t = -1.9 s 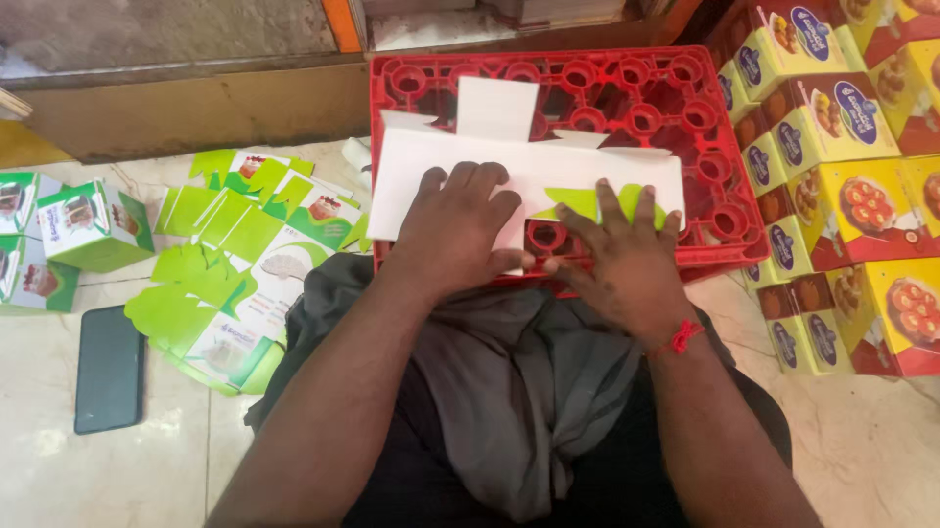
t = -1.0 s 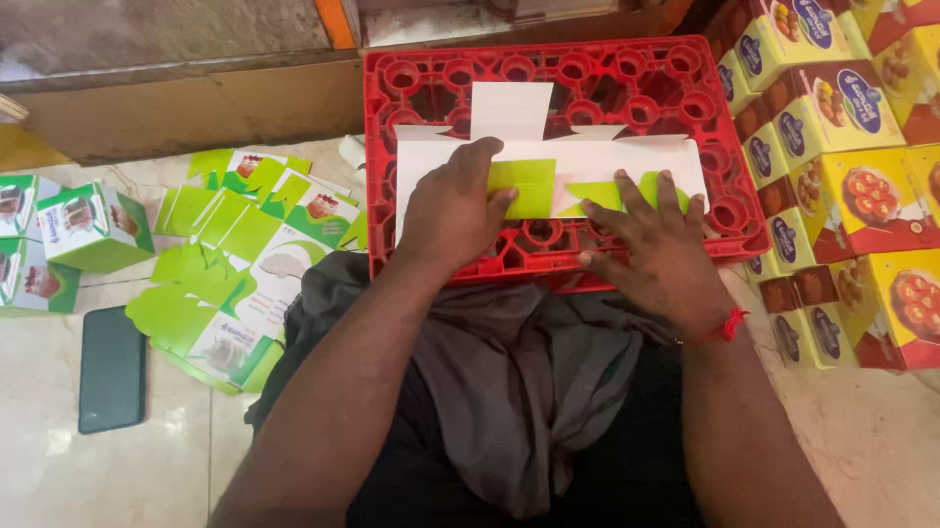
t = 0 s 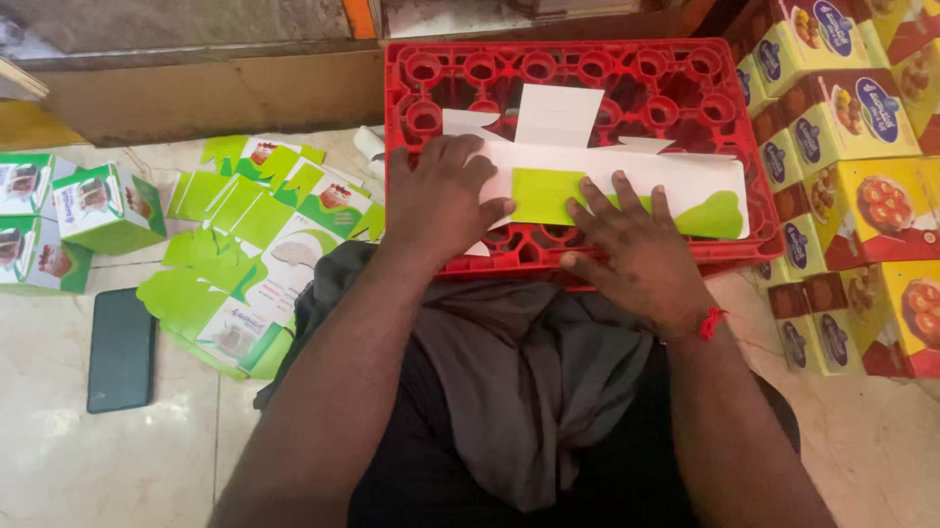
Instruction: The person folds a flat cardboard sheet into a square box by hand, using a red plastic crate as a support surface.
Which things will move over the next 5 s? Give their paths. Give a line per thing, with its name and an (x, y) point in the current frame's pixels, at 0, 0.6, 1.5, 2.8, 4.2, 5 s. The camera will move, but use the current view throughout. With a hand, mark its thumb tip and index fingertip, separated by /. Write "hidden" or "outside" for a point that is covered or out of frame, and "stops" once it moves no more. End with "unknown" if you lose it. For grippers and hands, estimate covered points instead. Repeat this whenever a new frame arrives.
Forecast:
green and white folding cardboard box: (587, 179) (609, 185) (614, 183) (659, 185) (609, 263) (562, 202)
left hand: (508, 210)/(488, 174) (523, 272)/(521, 196) (521, 210)/(506, 195) (589, 248)/(543, 230) (595, 217)/(551, 208) (545, 165)/(558, 137)
right hand: (561, 263)/(575, 202) (528, 290)/(554, 214) (529, 283)/(555, 213) (669, 204)/(699, 175) (650, 235)/(665, 179) (581, 190)/(581, 101)

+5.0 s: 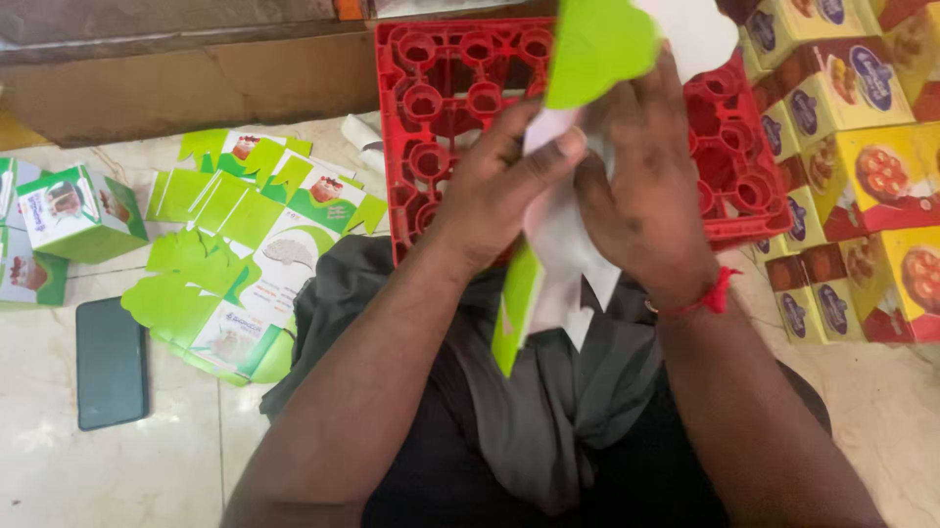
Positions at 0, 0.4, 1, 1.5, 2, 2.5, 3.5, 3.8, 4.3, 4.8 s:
green and white folding cardboard box: (580, 176) (577, 201) (653, 200) (608, 201) (693, 160) (661, 201) (628, 169) (596, 143) (593, 142) (597, 131)
left hand: (564, 137)/(571, 108) (614, 215)/(619, 160) (607, 276)/(594, 177) (617, 264)/(614, 188) (602, 214)/(572, 125) (589, 198)/(610, 177) (509, 107)/(488, 85) (491, 94)/(439, 61) (610, 204)/(594, 125) (613, 204)/(600, 152)
right hand: (599, 163)/(603, 67) (599, 186)/(613, 139) (755, 115)/(731, 106) (634, 251)/(611, 153) (731, 167)/(760, 140) (653, 230)/(658, 172) (612, 214)/(643, 169) (629, 257)/(619, 188) (667, 179)/(661, 169) (667, 181)/(669, 150)

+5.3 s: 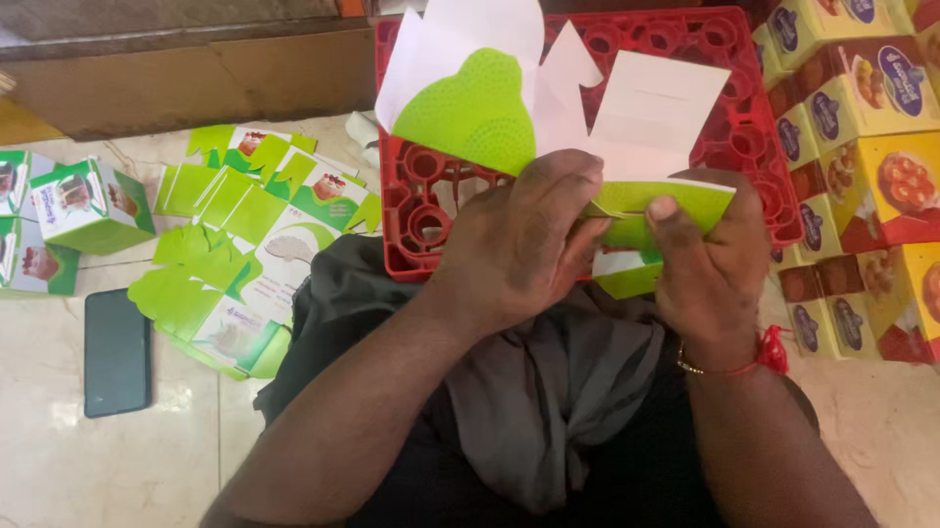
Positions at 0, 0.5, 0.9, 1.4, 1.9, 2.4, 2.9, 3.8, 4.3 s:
green and white folding cardboard box: (580, 144) (570, 145) (567, 143) (558, 162) (558, 158) (560, 182) (559, 230) (560, 261) (557, 262)
left hand: (606, 226)/(590, 171) (593, 222)/(578, 177) (602, 228)/(580, 191) (596, 241)/(579, 197) (580, 231)/(601, 172) (612, 358)/(632, 242) (547, 204)/(503, 121) (552, 203)/(552, 185) (554, 191)/(548, 184)
right hand: (665, 203)/(674, 188) (641, 205)/(638, 200) (653, 195)/(664, 201) (616, 225)/(624, 222) (617, 213)/(631, 213) (646, 196)/(723, 107) (636, 194)/(650, 190) (613, 236)/(613, 227) (618, 228)/(616, 221)

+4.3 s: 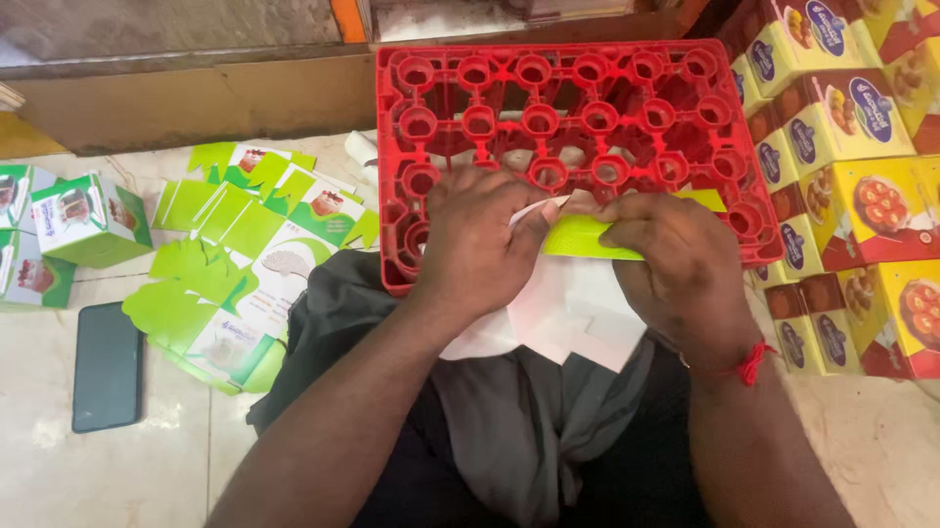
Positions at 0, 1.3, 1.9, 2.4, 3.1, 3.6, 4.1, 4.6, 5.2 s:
green and white folding cardboard box: (555, 279) (564, 294) (559, 310) (552, 307) (552, 325) (555, 331) (550, 336) (560, 332) (630, 105)
left hand: (552, 209)/(546, 202) (568, 240)/(566, 219) (552, 270)/(569, 259) (562, 242)/(566, 227) (569, 268)/(568, 256) (560, 274)/(567, 266) (571, 268)/(566, 259) (578, 248)/(563, 244) (608, 281)/(568, 224)
right hand: (615, 246)/(613, 239) (619, 244)/(626, 246) (609, 258)/(619, 252) (607, 265)/(612, 258) (597, 272)/(597, 257) (606, 269)/(605, 249) (595, 283)/(585, 242) (596, 260)/(610, 243) (672, 216)/(701, 152)

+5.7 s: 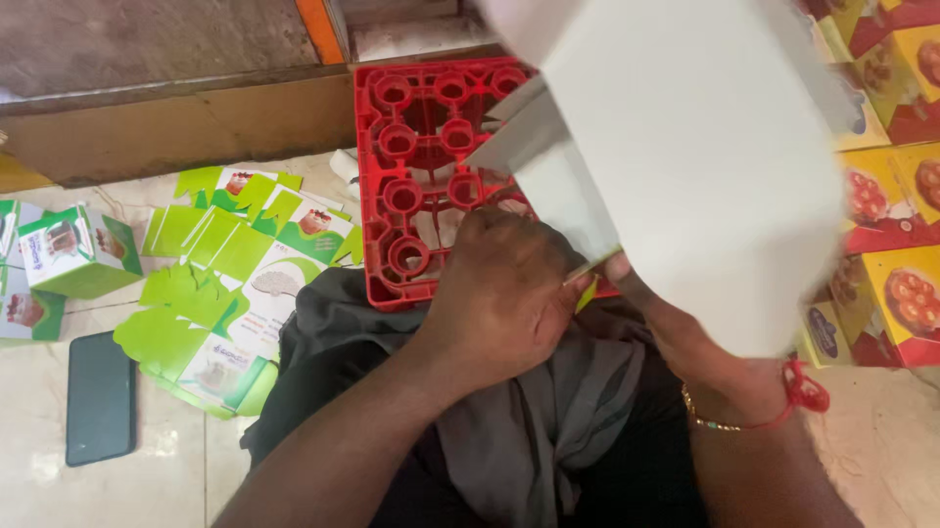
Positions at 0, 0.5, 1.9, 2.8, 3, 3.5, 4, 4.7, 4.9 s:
green and white folding cardboard box: (646, 161) (694, 118) (689, 120) (681, 125) (652, 134) (631, 154) (619, 158) (603, 174) (606, 178)
left hand: (574, 279)/(572, 267) (607, 354)/(553, 315) (618, 313)/(624, 247) (525, 248)/(557, 216) (546, 252)/(553, 222) (554, 259)/(555, 246) (558, 272)/(559, 260) (538, 268)/(543, 257) (536, 265)/(549, 248)
right hand: (622, 256)/(629, 234) (671, 200)/(694, 142) (673, 186)/(672, 152) (726, 170)/(698, 174) (661, 182)/(664, 162) (598, 210)/(603, 184) (583, 222)/(589, 188) (583, 236)/(581, 206) (579, 235)/(569, 217)

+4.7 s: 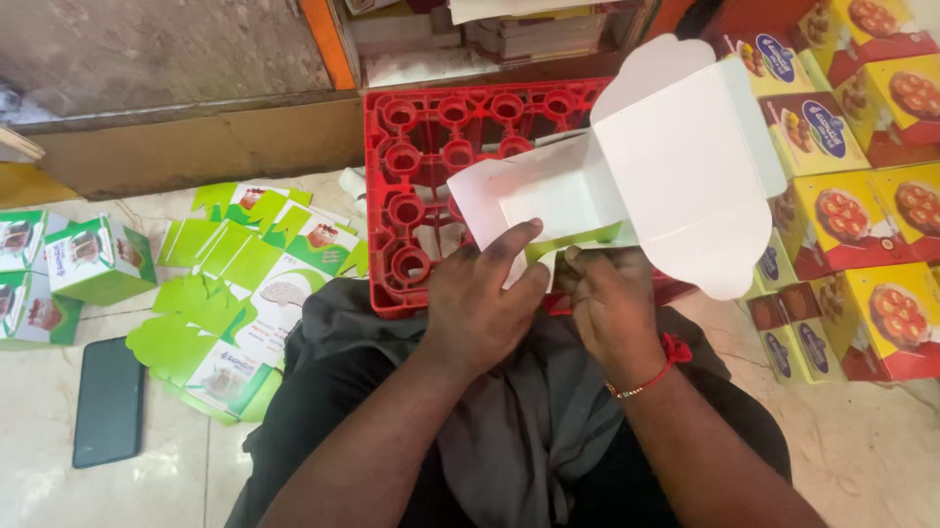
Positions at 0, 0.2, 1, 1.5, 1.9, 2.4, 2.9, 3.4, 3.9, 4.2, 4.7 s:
green and white folding cardboard box: (595, 191) (598, 195) (553, 175) (555, 176) (563, 162) (558, 215) (527, 182) (533, 181) (561, 174) (562, 173) (552, 188)
left hand: (535, 280)/(539, 269) (533, 277)/(545, 260) (522, 244)/(512, 220) (544, 271)/(543, 218) (527, 251)/(481, 196) (548, 282)/(529, 214) (515, 244)/(486, 189) (520, 232)/(512, 200) (539, 244)/(496, 192) (525, 253)/(546, 216) (535, 271)/(546, 240)
right hand: (578, 250)/(576, 222) (575, 249)/(565, 233) (572, 239)/(581, 209) (542, 261)/(548, 230) (614, 225)/(610, 173) (673, 198)/(594, 196) (556, 269)/(560, 251) (570, 262)/(594, 252) (572, 257)/(585, 243) (586, 255)/(602, 239) (573, 268)/(581, 256)

